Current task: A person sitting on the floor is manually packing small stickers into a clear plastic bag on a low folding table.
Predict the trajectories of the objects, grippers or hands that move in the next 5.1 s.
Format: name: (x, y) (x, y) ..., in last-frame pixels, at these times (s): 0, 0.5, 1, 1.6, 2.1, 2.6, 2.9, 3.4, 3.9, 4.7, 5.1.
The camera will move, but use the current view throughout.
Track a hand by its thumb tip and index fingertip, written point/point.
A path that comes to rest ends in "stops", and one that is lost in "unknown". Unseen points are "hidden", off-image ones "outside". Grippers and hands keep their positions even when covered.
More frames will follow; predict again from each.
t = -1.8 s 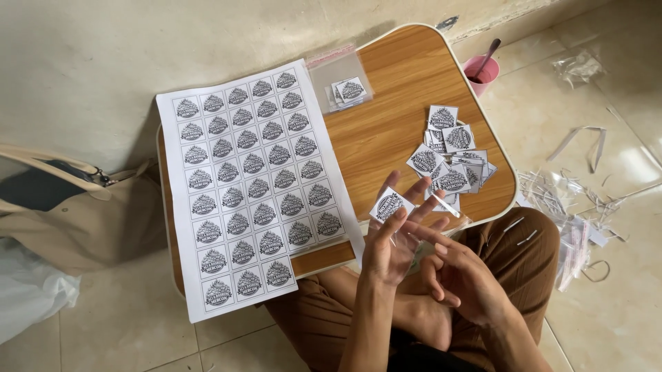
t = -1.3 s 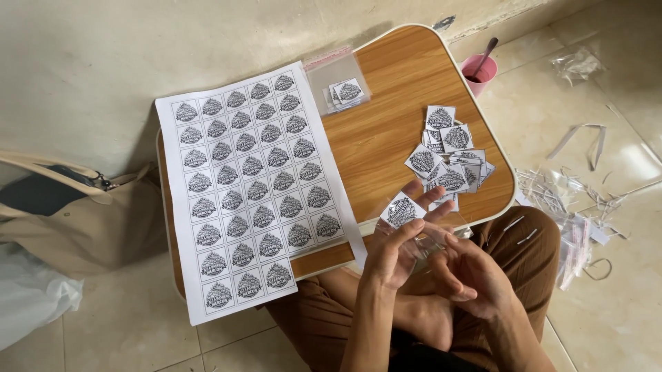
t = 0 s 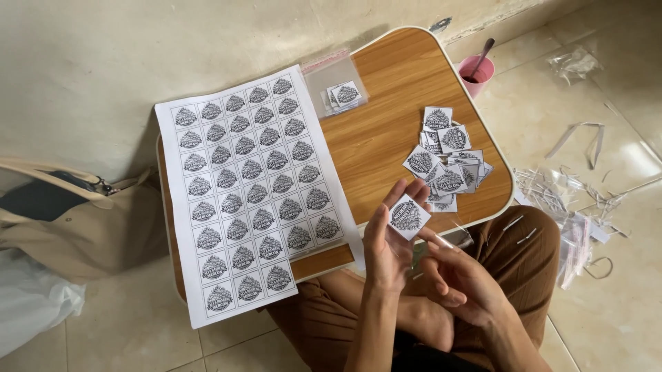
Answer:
clear plastic bag: (418, 234) (412, 227) (408, 226) (411, 224) (411, 222) (391, 213) (424, 216) (439, 209) (438, 217) (392, 192) (343, 121)
square logo sticker: (407, 217) (395, 212) (388, 209) (391, 206) (391, 205) (356, 202) (394, 205) (414, 211) (438, 217) (415, 211) (362, 130)
left hand: (386, 210)/(405, 181) (375, 207)/(388, 179) (361, 209)/(367, 174) (365, 208)/(379, 176) (374, 207)/(388, 177) (340, 205)/(347, 179) (380, 208)/(389, 180) (417, 228)/(374, 189) (426, 241)/(413, 205) (353, 217)/(351, 195) (307, 223)/(308, 203)
right hand: (435, 245)/(406, 228) (435, 243)/(403, 240) (436, 239)/(400, 229) (437, 236)/(400, 230) (439, 239)/(399, 228) (428, 247)/(437, 208) (433, 244)/(430, 222) (476, 226)/(469, 211) (454, 223)/(445, 201) (434, 218)/(427, 212) (376, 132)/(377, 126)

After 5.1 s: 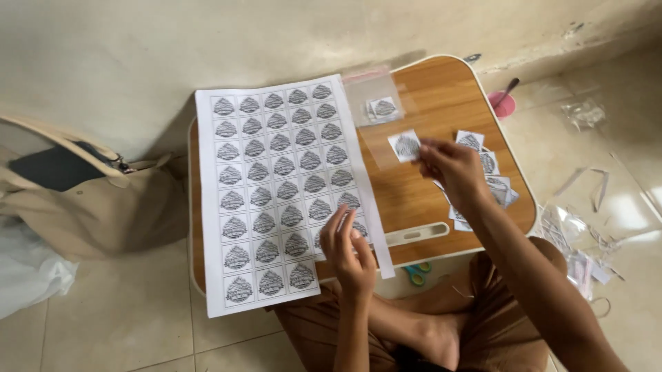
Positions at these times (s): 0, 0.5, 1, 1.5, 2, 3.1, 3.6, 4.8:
clear plastic bag: (389, 134) (380, 98) stops
square logo sticker: (405, 146) (388, 102) stops
left hand: (353, 228)/(356, 209) (349, 227)/(346, 210) (353, 227)/(350, 209) (358, 174)/(349, 150) (378, 127)/(362, 116) stops
right hand: (424, 149)/(423, 143) (399, 101)/(399, 99) (404, 103)/(403, 103) (425, 105)/(420, 95) (428, 117)/(434, 91) (418, 104)/(415, 89) (437, 94)/(431, 86) (437, 92)/(427, 86)

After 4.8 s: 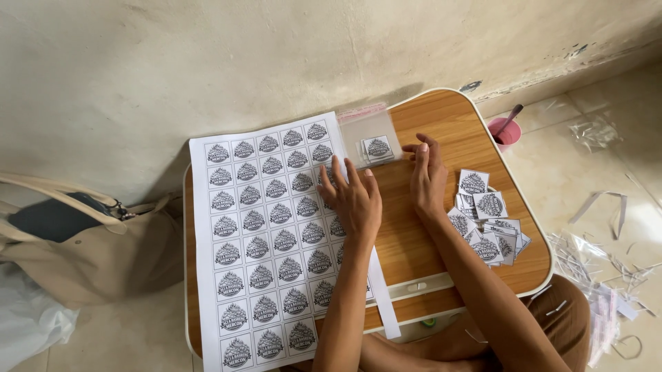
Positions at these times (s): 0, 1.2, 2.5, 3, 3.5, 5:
right hand: (424, 143)/(415, 134) (413, 148)/(423, 129) (410, 148)/(419, 136) (412, 146)/(420, 133) (414, 147)/(418, 136) (566, 333)/(587, 312)

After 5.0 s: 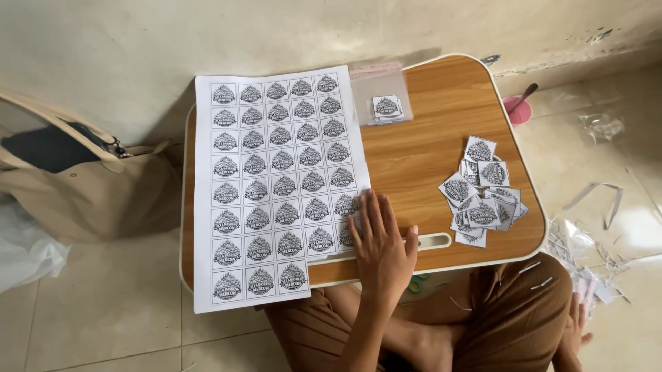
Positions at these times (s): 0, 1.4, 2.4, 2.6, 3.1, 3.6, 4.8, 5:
left hand: (415, 228)/(381, 196) (452, 245)/(419, 214) (361, 145)/(363, 138) (351, 142)/(353, 136) (359, 138)/(356, 126) (346, 140)/(340, 127) (385, 146)/(380, 143) (378, 148)/(380, 143)

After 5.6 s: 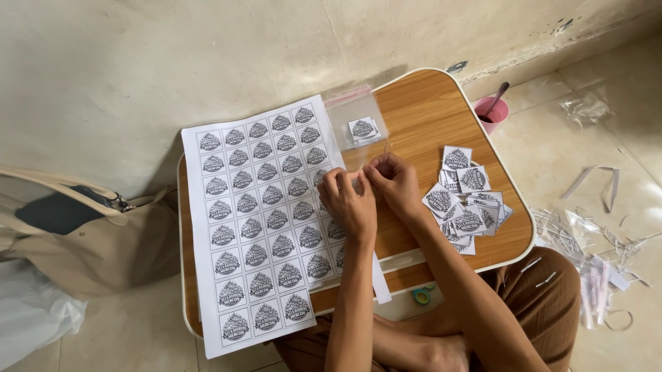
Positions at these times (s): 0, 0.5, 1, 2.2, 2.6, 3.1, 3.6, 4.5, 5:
clear plastic bag: (367, 158) (361, 164) (365, 163) (369, 154) (366, 139) (350, 170) (349, 176) (348, 184) (350, 185)
square logo sticker: (467, 221) (467, 221) (467, 221) (467, 221) (467, 221) (467, 221) (467, 221) (467, 221) (456, 209)
left hand: (359, 173)/(359, 178) (356, 171)/(359, 176) (367, 184)/(360, 179) (380, 173)/(380, 179) (367, 167)/(328, 153) (326, 172)/(338, 145) (320, 171)/(327, 152) (311, 177)/(317, 155) (310, 175)/(318, 157)
right hand: (365, 171)/(368, 169) (367, 167)/(373, 159) (363, 188)/(356, 186) (435, 145)/(376, 140) (440, 142)/(380, 135) (407, 147)/(349, 156) (407, 143)/(350, 162) (476, 199)/(474, 189) (453, 208)/(461, 196)

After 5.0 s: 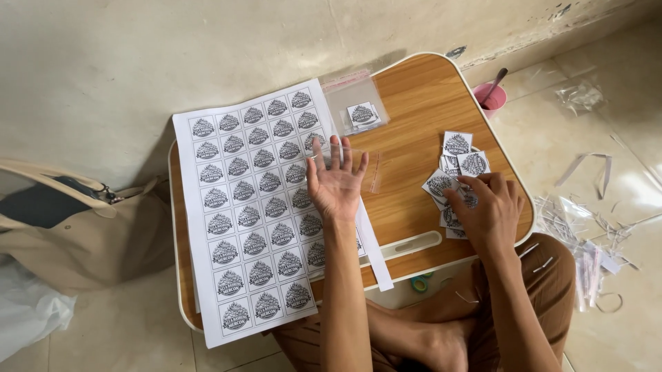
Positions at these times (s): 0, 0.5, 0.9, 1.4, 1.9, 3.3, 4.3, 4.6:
clear plastic bag: (346, 168) (345, 167) (341, 170) (350, 176) (354, 177) (361, 179) (372, 172) (373, 172)
square logo sticker: (456, 193) (442, 179) (386, 175) (365, 176) (359, 177) (356, 163) (355, 158) (355, 156)
left hand: (306, 158)/(314, 140) (305, 157)/(314, 138) (306, 161)/(314, 136) (309, 160)/(321, 132) (307, 160)/(322, 131) (327, 153)/(349, 125) (342, 156)/(365, 127) (345, 156)/(366, 127)
right hand: (450, 190)/(458, 179) (448, 186)/(456, 186) (401, 185)/(404, 188) (378, 188)/(380, 197) (382, 199)/(368, 184) (432, 179)/(389, 172) (430, 176)/(384, 164) (431, 176)/(382, 167)

